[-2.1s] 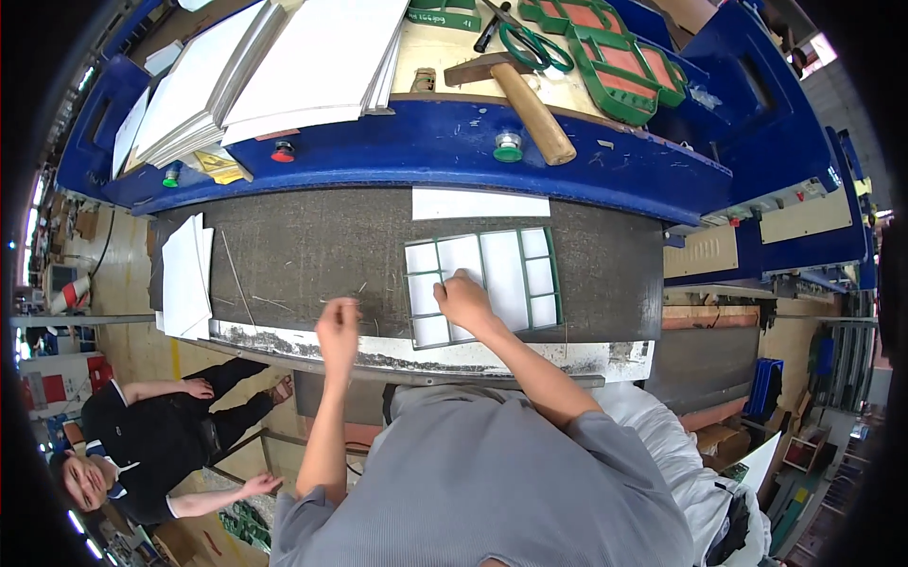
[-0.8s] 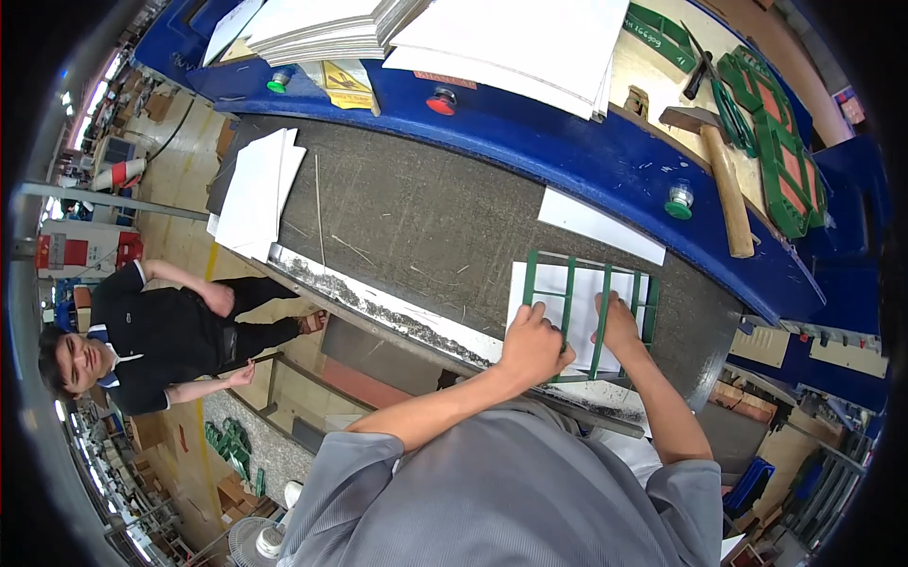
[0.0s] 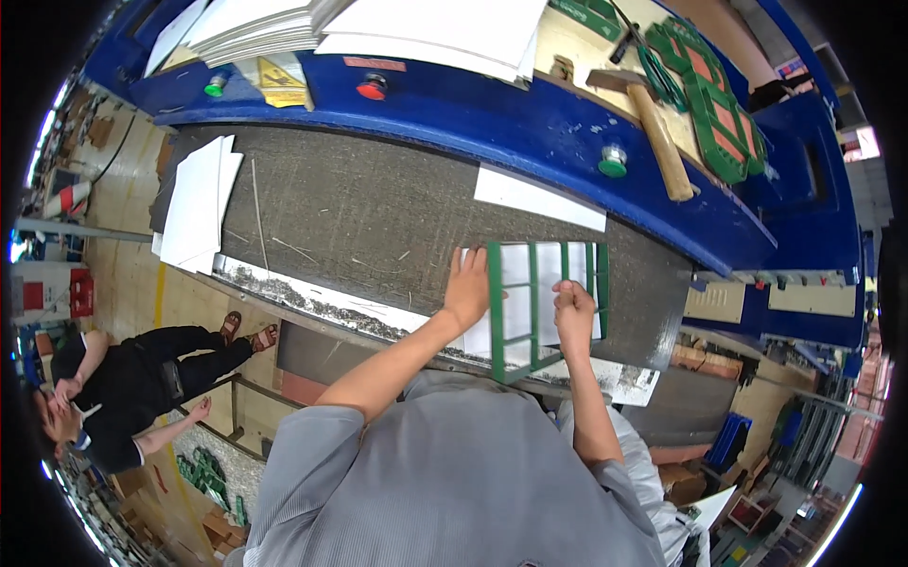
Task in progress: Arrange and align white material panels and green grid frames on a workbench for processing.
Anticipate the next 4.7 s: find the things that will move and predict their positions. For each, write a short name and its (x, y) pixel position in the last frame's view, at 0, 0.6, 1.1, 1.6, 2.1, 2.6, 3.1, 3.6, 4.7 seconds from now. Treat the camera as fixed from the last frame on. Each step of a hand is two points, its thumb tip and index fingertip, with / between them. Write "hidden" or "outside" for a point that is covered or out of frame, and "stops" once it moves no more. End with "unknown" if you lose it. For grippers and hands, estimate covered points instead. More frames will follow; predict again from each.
green grid cutting frame: (548, 305) (624, 330) (613, 322) (619, 326) (614, 326) (611, 322) (624, 347) (593, 291) (578, 283)
white rectangular panel: (522, 298) (490, 281) outside outside outside stops
long white sheet: (541, 197) (541, 197) (541, 197) (541, 197) (541, 197) (539, 197) (547, 239) (502, 191) (502, 191)
left hand: (502, 286)/(500, 246) (457, 298)/(450, 267) (356, 17)/outside unknown
right hand: (567, 284)/(558, 293) (631, 314)/(627, 320) (613, 309)/(615, 315) (615, 313)/(615, 320) (618, 315)/(617, 322) (613, 308)/(611, 316) (627, 330)/(618, 340) (601, 284)/(590, 287) (619, 323)/(629, 307)

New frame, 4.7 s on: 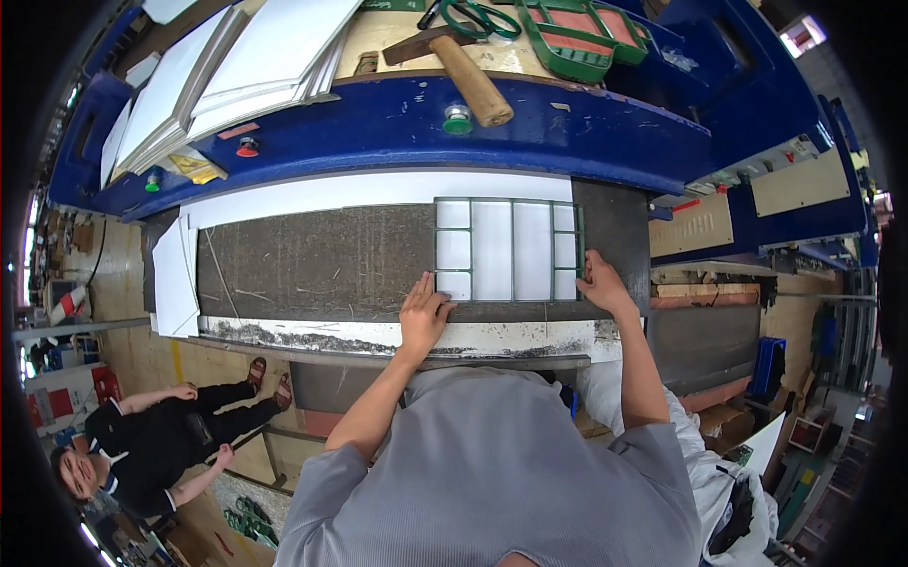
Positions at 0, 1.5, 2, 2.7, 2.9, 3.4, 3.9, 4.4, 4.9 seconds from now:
green grid cutting frame: (509, 251) (509, 252) (511, 252) (509, 253) (508, 251) (507, 250) (516, 208) stops
dark sliding cutting table: (390, 262) (390, 262) (390, 262) (390, 262) (390, 262) (390, 262) (390, 240) (385, 223) (385, 217)
left hand: (452, 304)/(444, 298) (438, 256)/(429, 246) (442, 255)/(431, 248) (439, 253)/(430, 248) (439, 253)/(429, 248) (447, 257)/(429, 251) (424, 298)/(414, 303) (422, 266)/(416, 275) (424, 264)/(418, 270)
right hand: (580, 279)/(586, 260) (583, 275)/(580, 248) (581, 276)/(583, 245) (577, 277)/(582, 248) (577, 276)/(582, 247) (582, 284)/(592, 259) (520, 199)/(523, 195) (490, 191)/(502, 210) (507, 295)/(513, 276)

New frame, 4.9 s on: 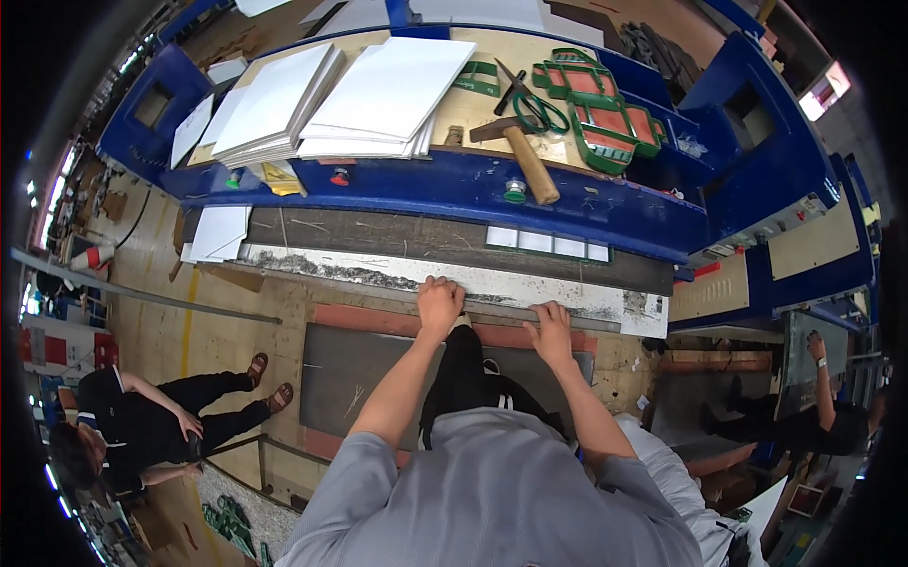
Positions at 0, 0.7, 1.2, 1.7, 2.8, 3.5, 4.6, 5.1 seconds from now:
green grid cutting frame: (548, 245) (548, 245) (528, 281) (570, 281) (572, 293) (489, 301) (452, 292) (452, 292)
white rectangular panel: hidden hidden (538, 298) (525, 288) (534, 294) (317, 284) (367, 166) (468, 83)
dark sliding cutting table: (433, 245) (415, 265) (401, 299) (358, 273) stops
thin white offcut strip: (282, 227) (282, 227) (282, 227) (282, 227) (282, 227) (282, 227) (282, 227) (264, 258)
left hand: (459, 289)/(453, 294) (461, 327)/(450, 339) (480, 320)/(469, 333) (498, 289)/(477, 289) (522, 294)/(506, 292) (269, 296)/(271, 281) (309, 288)/(312, 285) (284, 296)/(286, 292)
right hand: (525, 325)/(532, 309) (534, 337)/(540, 337) (536, 292)/(549, 311) (595, 290)/(590, 317) (589, 287)/(593, 312) (501, 294)/(513, 319) (370, 94)/(378, 80) (455, 48)/(445, 10)

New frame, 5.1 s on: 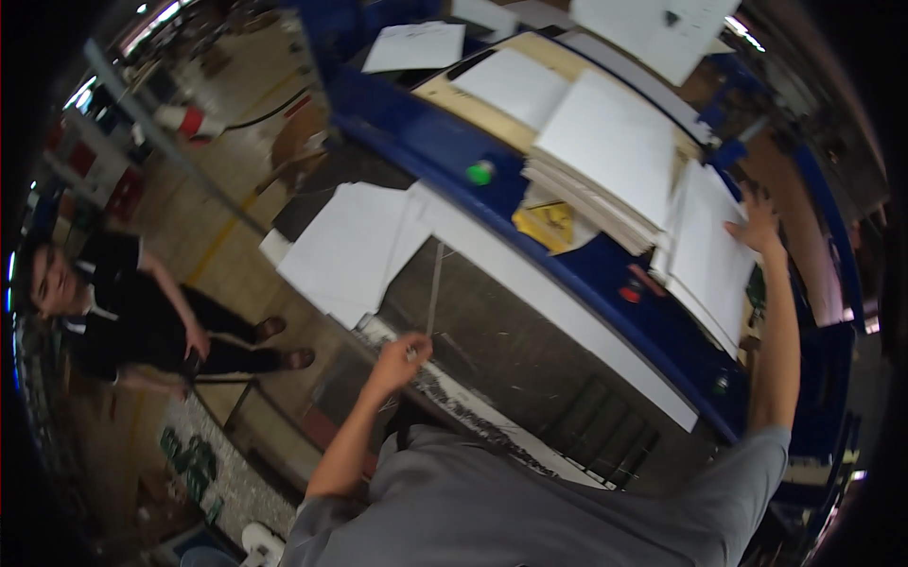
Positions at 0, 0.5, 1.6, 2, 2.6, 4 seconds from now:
bunch of white panels: (350, 251) (359, 259) (338, 255) (430, 269) (443, 297) (463, 327)
thin white offcut strip: (433, 298) (366, 351) stops
left hand: (429, 347)/(427, 339) (331, 252)/(297, 245) (298, 310)/(300, 290) (392, 323)/(393, 298) (424, 284)/(422, 243) (432, 269)/(433, 268)
right hand: (735, 227)/(748, 184) (389, 290)/(405, 286) (400, 346)/(402, 340) (475, 320)/(485, 289) (480, 335)/(496, 319) (529, 375)/(526, 370)

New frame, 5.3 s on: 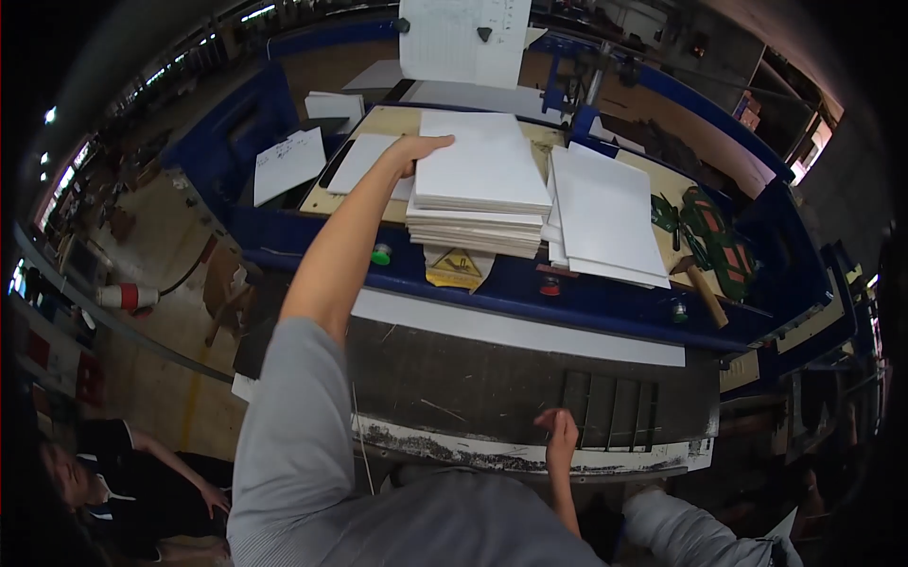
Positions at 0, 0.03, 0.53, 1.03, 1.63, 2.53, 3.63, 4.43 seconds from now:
green grid cutting frame: (609, 412) (609, 412) (609, 412) (606, 413) (608, 412) (609, 428) (596, 381) (590, 380)
long white sheet: (514, 333) (514, 333) (514, 333) (514, 333) (503, 335) (500, 381) (483, 366) (490, 370)
thin white offcut strip: (360, 437) (360, 437) (360, 437) (403, 407) hidden hidden hidden hidden
left hand: (462, 120)/(446, 133) (460, 130)/(444, 140) (439, 116)/(406, 87) (384, 435)/(383, 431) (466, 336)/(475, 336) (451, 406)/(446, 408) (371, 368)/(374, 375) (365, 373)/(361, 376)
right hand: (565, 412)/(548, 415) (564, 417)/(547, 421) (581, 416)/(567, 421) (604, 409)/(613, 406) (608, 411)/(615, 420) (617, 426)/(617, 438) (595, 380)/(595, 389) (588, 382)/(591, 387)

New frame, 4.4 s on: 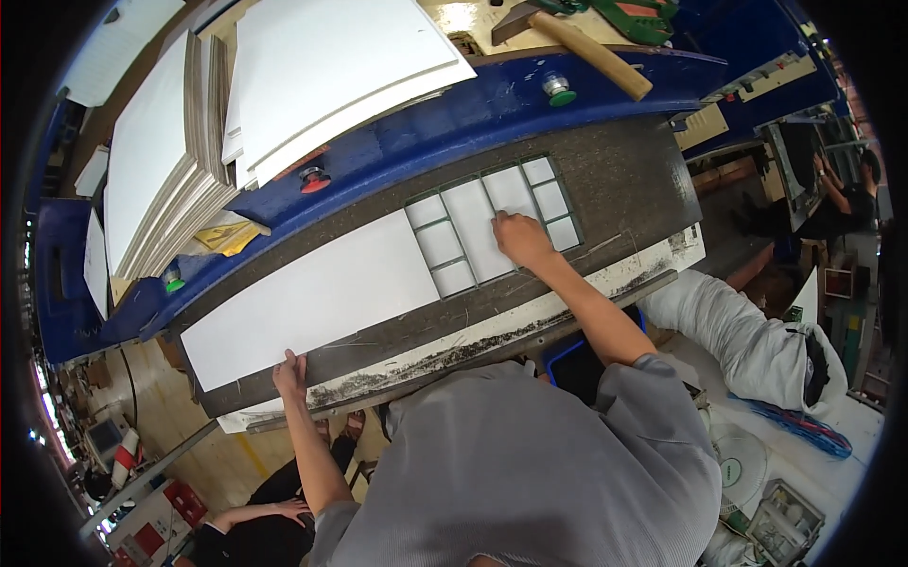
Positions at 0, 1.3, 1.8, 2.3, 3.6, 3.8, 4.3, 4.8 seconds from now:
green grid cutting frame: (492, 225) (503, 231) (503, 231) (503, 231) (548, 240) (574, 246) (610, 296) (471, 286)
long white sheet: (380, 272) (340, 306) (340, 306) (340, 306) (340, 306) (303, 324) (319, 307) (321, 311)
white rectangular panel: hidden hidden hidden hidden (479, 253) (479, 253) (508, 227) (550, 216)
dark sliding cutting table: (433, 276) (407, 281) (403, 313) (404, 308) (425, 283) stops
left hand: (288, 350)/(289, 353) (373, 361)/(374, 367) (375, 362)/(374, 367) (385, 369)/(384, 375) (425, 318)/(399, 270) (365, 306)/(329, 254) (401, 242)/(380, 231) (322, 266)/(290, 251)
right hand: (496, 225)/(505, 226) (537, 278)/(546, 283) (496, 332)/(499, 318) (493, 342)/(509, 335) (536, 235)/(535, 258) (583, 231)/(575, 259) (625, 279)/(611, 305) (456, 293)/(463, 302)

